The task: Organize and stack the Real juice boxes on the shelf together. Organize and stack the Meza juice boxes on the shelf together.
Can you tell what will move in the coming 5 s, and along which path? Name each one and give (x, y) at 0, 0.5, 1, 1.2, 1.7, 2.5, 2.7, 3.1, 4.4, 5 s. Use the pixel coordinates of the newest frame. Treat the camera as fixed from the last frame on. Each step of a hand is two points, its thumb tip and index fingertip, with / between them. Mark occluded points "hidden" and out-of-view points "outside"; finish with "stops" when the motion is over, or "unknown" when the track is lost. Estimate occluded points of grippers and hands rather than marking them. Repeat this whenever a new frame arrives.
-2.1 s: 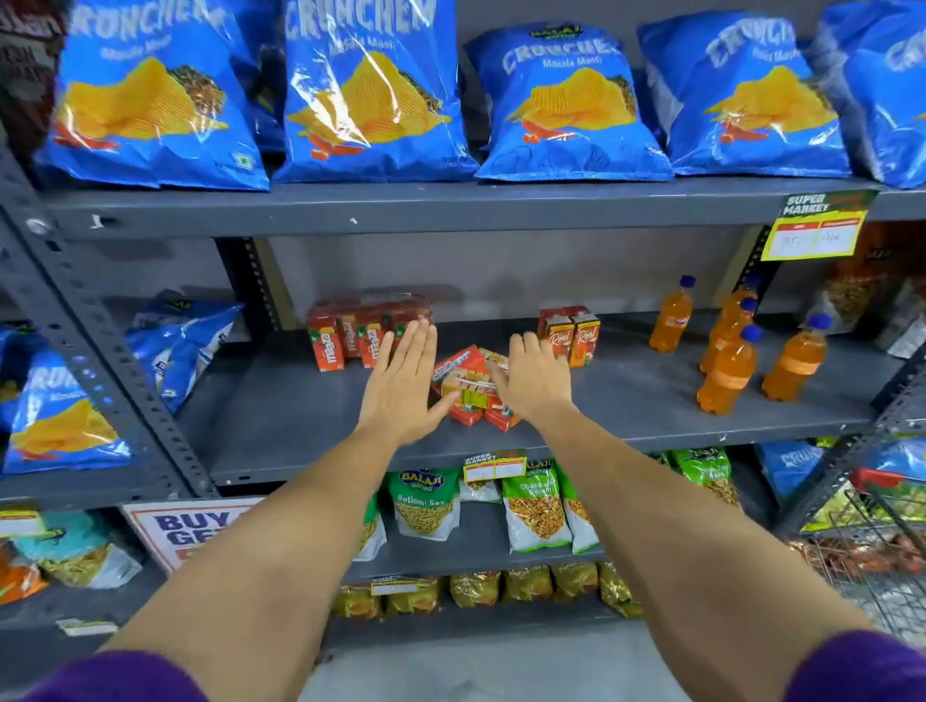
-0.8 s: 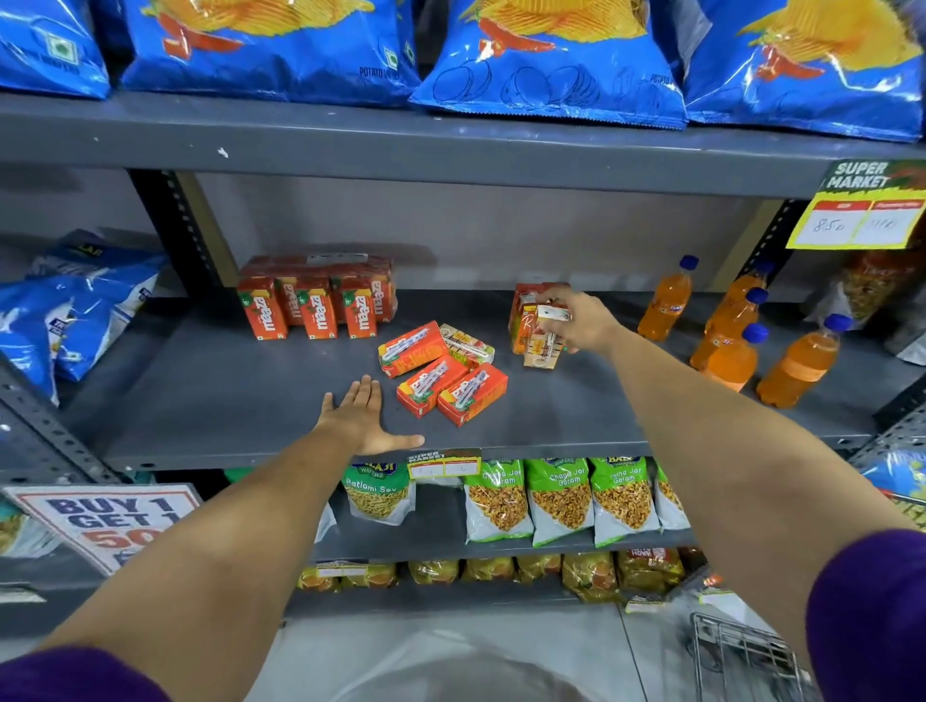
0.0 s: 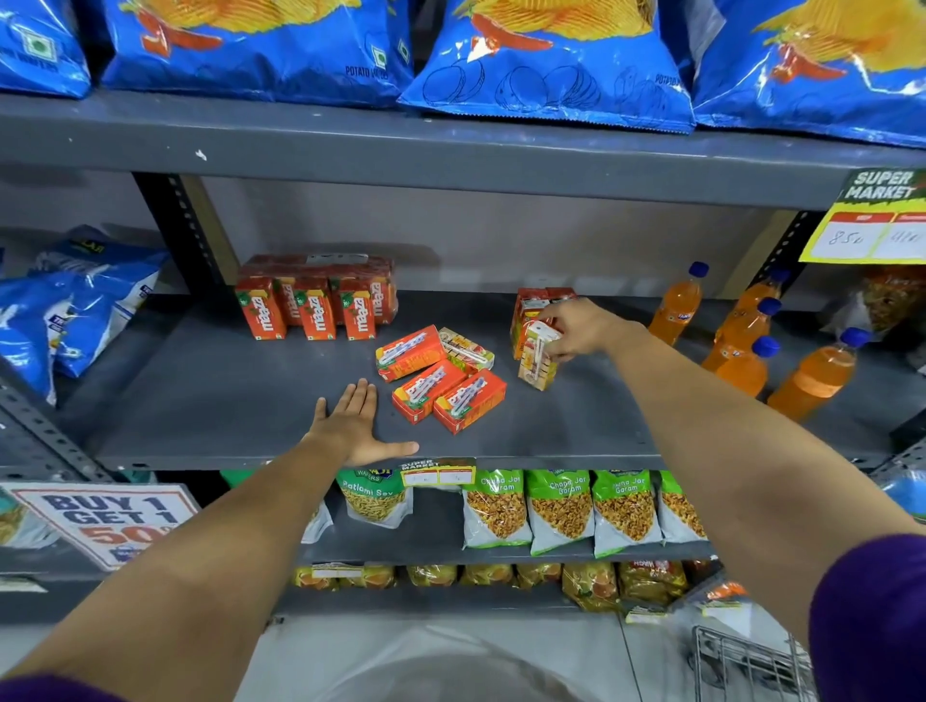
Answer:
Real juice box: (466, 352) (466, 352) (466, 352) (466, 352) (462, 346) (553, 357) (590, 361) (584, 356) (577, 350) (577, 349)
right hand: (547, 353)/(540, 324) (514, 331)/(546, 316) (489, 304)/(519, 301) (472, 349)/(486, 345) (467, 364)/(483, 343) (565, 348)/(553, 321) (600, 352)/(584, 326) (594, 348)/(582, 321) (561, 330)/(588, 322) (552, 294)/(583, 309)

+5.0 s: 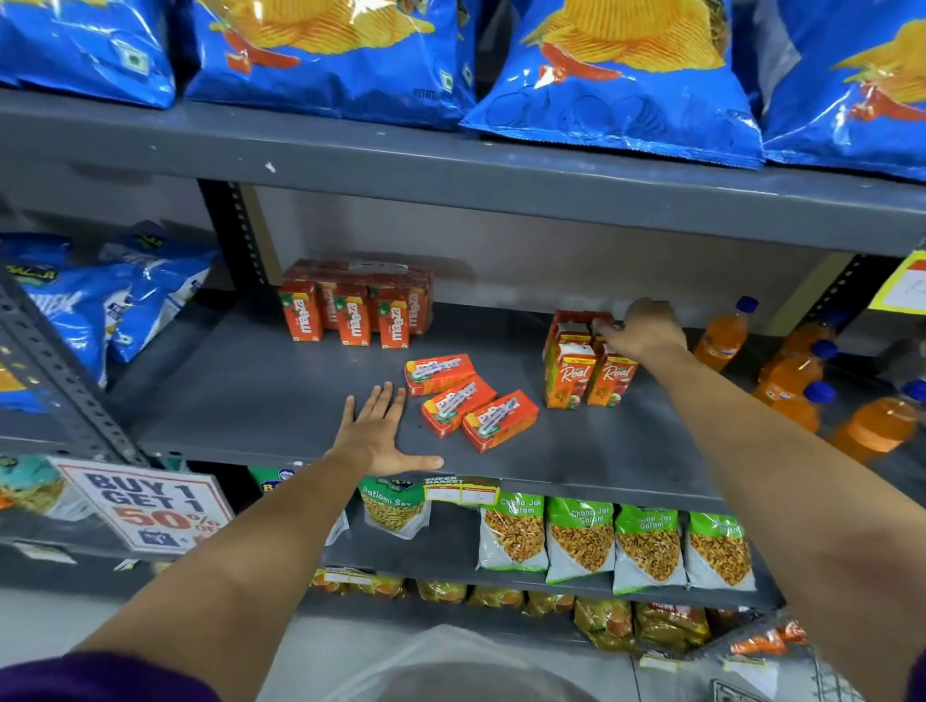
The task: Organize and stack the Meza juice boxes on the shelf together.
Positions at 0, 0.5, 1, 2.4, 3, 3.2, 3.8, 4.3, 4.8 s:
red Maaza juice box: (457, 405) (457, 405) (427, 400) (279, 343) (283, 340) stops
red Maaza juice box: (438, 373) (438, 373) (438, 373) (438, 373) (438, 373) (438, 373) (438, 373) (426, 376) (364, 369)
left hand: (442, 459)/(401, 387) (385, 447)/(350, 390) (293, 436)/(274, 381) (256, 419)/(245, 359) (255, 420)/(245, 360) (258, 420)/(245, 361) (272, 421)/(269, 372) (291, 418)/(270, 371) (291, 418)/(272, 370)
right hand: (591, 319)/(622, 336) (480, 404)/(475, 381) (408, 421)/(413, 389) (247, 311)/(264, 314) (269, 333)/(273, 308) (275, 329)/(267, 308) (377, 330)/(368, 325) (407, 395)/(403, 357) (332, 363)/(355, 336)

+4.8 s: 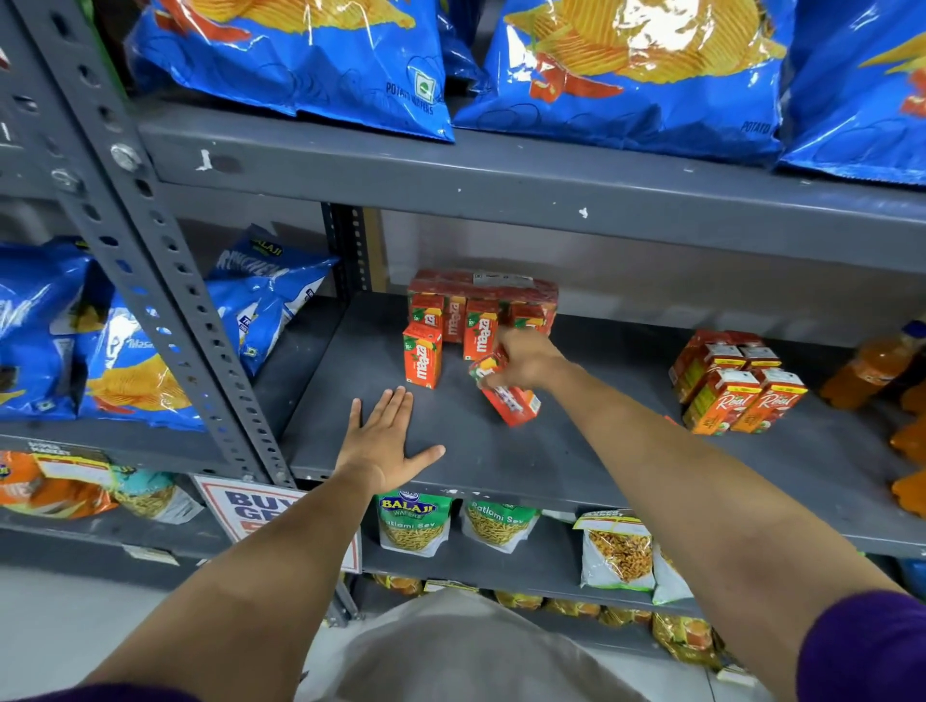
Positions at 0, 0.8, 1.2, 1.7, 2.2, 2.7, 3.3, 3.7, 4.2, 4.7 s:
red Maaza juice box: (506, 391) (473, 366) (470, 366) (474, 360) stops
red Maaza juice box: (634, 452) (634, 452) (634, 452) (634, 452) (634, 452) (654, 450) (547, 357) (538, 371) (529, 366) (529, 364)
left hand: (441, 443)/(406, 388) (440, 443)/(406, 388) (441, 443)/(405, 388) (441, 444)/(407, 388) (475, 446)/(455, 398) stops
right hand: (479, 385)/(496, 356) (446, 339)/(462, 340) (462, 355)/(472, 321) (481, 361)/(471, 318) (660, 447)/(617, 425) (647, 469)/(622, 432) (519, 347)/(564, 339) (508, 346)/(554, 329) (519, 359)/(527, 330) (531, 365)/(523, 336)

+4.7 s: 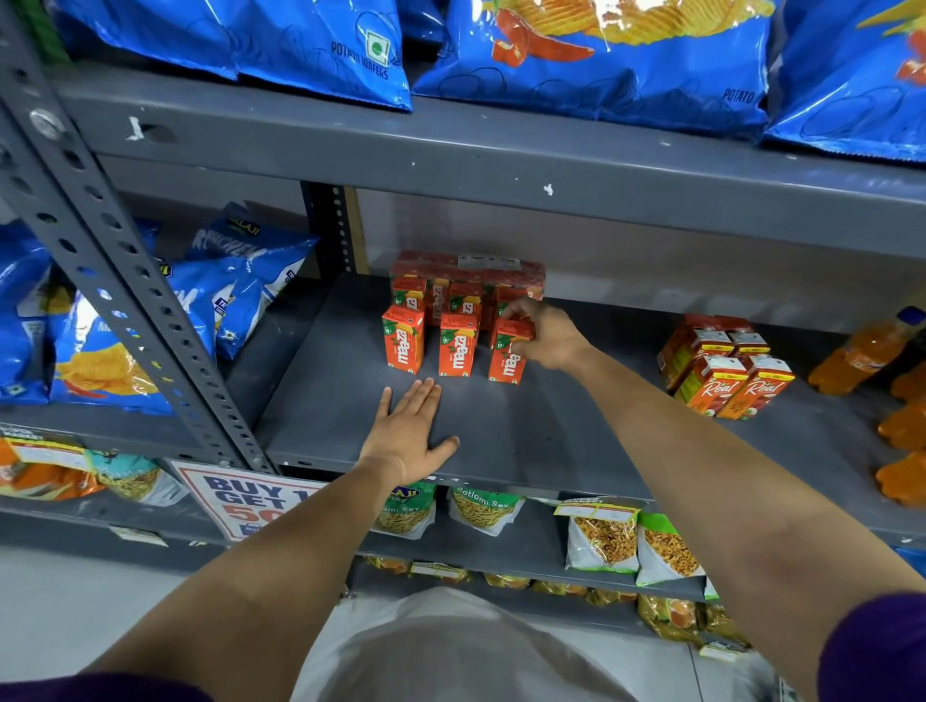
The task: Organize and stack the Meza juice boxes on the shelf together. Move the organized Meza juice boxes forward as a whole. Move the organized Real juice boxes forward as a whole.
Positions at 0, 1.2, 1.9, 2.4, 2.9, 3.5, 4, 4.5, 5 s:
Real juice box: (710, 385) (710, 385) (710, 385) (710, 385) (710, 385) (710, 385) (710, 385) (710, 389) (725, 435)
Real juice box: (755, 388) (755, 388) (755, 388) (755, 388) (755, 388) (755, 388) (755, 388) (746, 391) (764, 436)
red Maaza juice box: (404, 339) (420, 354) (413, 402) (414, 433) stops
red Maaza juice box: (457, 344) (457, 353) (455, 408) (460, 438) (459, 438) (452, 441) stops
red Maaza juice box: (509, 350) (493, 352) (498, 412) (505, 441) (504, 442) (495, 445) stops
left hand: (456, 435)/(437, 382) (443, 384)/(429, 372) (441, 441)/(431, 418) (442, 468)/(433, 445) (444, 470)/(433, 444) (466, 525)/(440, 530) (678, 464)/(660, 456) (696, 417)/(672, 388) (715, 470)/(691, 445)
right hand: (514, 351)/(506, 321) (481, 379)/(484, 349) (464, 448)/(477, 419) (463, 472)/(499, 428) (462, 471)/(494, 430) (603, 499)/(596, 484) (741, 445)/(766, 440) (729, 409)/(731, 398) (735, 470)/(732, 443)

